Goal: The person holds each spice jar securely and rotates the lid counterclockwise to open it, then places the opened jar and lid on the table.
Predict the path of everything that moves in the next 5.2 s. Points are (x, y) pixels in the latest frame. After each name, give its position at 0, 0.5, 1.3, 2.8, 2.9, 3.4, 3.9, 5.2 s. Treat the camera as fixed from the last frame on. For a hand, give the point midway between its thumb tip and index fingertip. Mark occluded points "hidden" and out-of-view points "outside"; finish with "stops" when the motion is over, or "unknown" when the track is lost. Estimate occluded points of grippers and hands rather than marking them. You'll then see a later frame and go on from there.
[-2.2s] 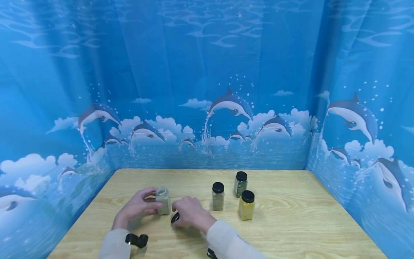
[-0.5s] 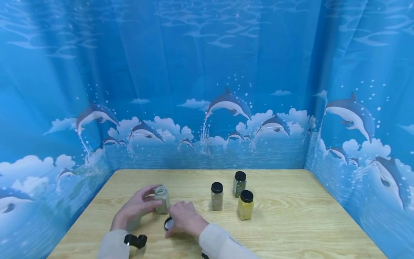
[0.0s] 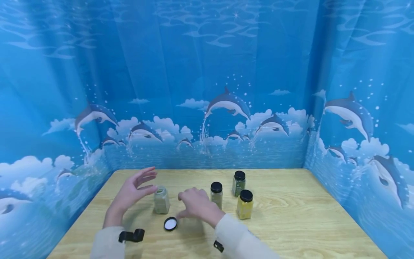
glass jar of gray-brown spice: (217, 199) (217, 199) (217, 199) (213, 205) stops
left hand: (156, 177) (189, 180) (213, 197) (211, 202) stops
right hand: (178, 210) (203, 187) (215, 187) (211, 195) (212, 195) (210, 197) stops

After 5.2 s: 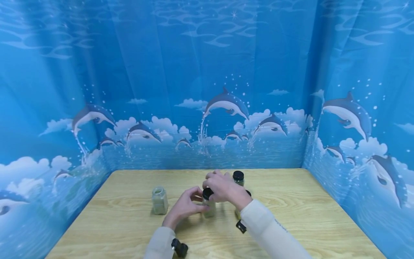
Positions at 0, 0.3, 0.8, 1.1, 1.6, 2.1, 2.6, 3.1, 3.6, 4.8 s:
glass jar of gray-brown spice: (210, 206) (206, 206) (202, 204) stops
black jar lid with white liner: (208, 193) (206, 193) (201, 191) stops
left hand: (207, 203) (205, 203) (201, 199) (201, 197) stops
right hand: (205, 196) (204, 195) (196, 192) stops

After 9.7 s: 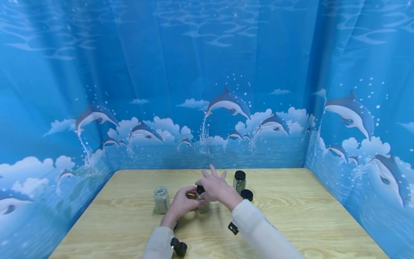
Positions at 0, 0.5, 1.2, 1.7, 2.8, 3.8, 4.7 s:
black jar lid with white liner: (202, 189) (202, 188) (202, 189) (201, 188) (202, 186) (210, 204) (205, 224)
right hand: (197, 191) (198, 190) (200, 192) (197, 188) (199, 190) (203, 209) (203, 226)

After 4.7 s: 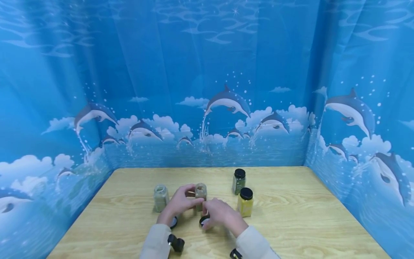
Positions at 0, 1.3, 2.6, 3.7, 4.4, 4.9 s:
left hand: (202, 193) (199, 185) (233, 191) (243, 206) stops
right hand: (203, 224) (206, 217) (242, 189) (241, 194) (239, 199) (239, 200)

